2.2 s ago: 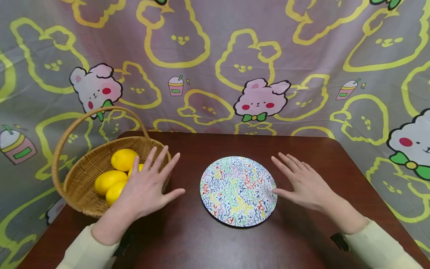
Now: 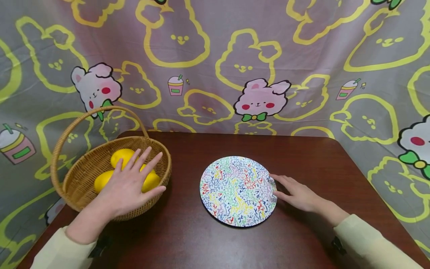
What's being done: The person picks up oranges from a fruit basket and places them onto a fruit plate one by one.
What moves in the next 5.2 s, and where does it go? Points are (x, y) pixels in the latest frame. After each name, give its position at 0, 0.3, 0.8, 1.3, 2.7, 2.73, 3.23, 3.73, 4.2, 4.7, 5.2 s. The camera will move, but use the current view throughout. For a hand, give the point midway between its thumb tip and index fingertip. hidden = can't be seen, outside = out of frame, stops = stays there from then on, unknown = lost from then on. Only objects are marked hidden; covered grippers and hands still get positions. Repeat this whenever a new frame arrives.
yellow lemon-like fruit: (146, 182) (146, 182) (146, 182) (146, 182) (146, 182) (146, 182) (146, 182) (146, 182) (139, 190) stops

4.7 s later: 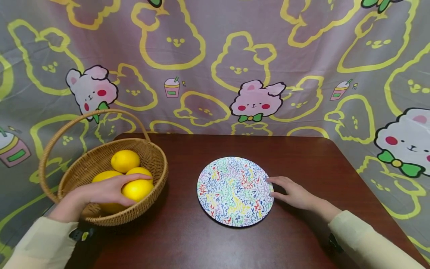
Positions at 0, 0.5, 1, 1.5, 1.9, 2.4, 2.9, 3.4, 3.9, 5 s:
yellow lemon-like fruit: (138, 191) (138, 190) (137, 188) (133, 181) (136, 175) (147, 170) (166, 164) (187, 152) (208, 149) (234, 155)
left hand: (142, 191) (142, 192) (142, 190) (138, 180) (140, 172) (152, 168) (170, 164) (191, 152) (212, 151) (235, 157)

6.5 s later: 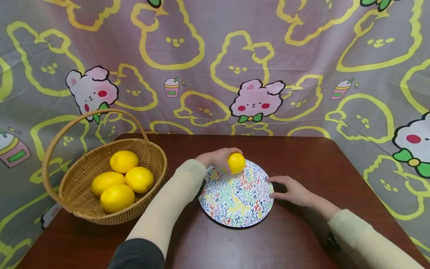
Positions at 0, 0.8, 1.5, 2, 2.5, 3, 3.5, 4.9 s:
left hand: (236, 164) (236, 162) (235, 157) (239, 157) (235, 153) (227, 154) (211, 153) (147, 159)

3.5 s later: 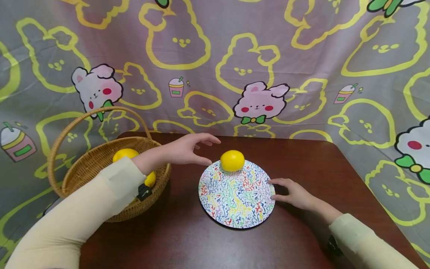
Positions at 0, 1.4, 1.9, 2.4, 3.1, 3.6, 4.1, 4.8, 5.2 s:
left hand: (215, 153) (151, 157) (140, 174) (137, 175) (142, 176) (142, 179) (145, 182) stops

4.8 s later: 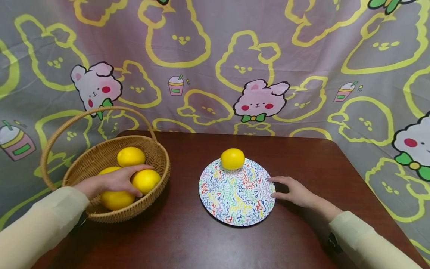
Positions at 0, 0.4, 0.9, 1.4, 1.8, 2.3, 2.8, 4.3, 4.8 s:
yellow lemon-like fruit: (146, 182) (146, 182) (146, 180) (145, 171) (145, 163) (145, 149) (158, 144) (214, 157) (220, 166)
left hand: (147, 182) (148, 181) (147, 179) (146, 170) (146, 162) (145, 147) (159, 143) (216, 160) (221, 167)

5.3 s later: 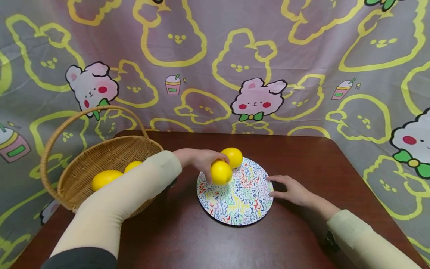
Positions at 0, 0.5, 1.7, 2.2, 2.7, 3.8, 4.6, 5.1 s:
yellow lemon-like fruit: (220, 173) (217, 180) (215, 179) (215, 179) (210, 181) stops
left hand: (221, 174) (218, 181) (216, 178) (215, 177) (215, 172) (196, 158) (158, 153) (148, 153)

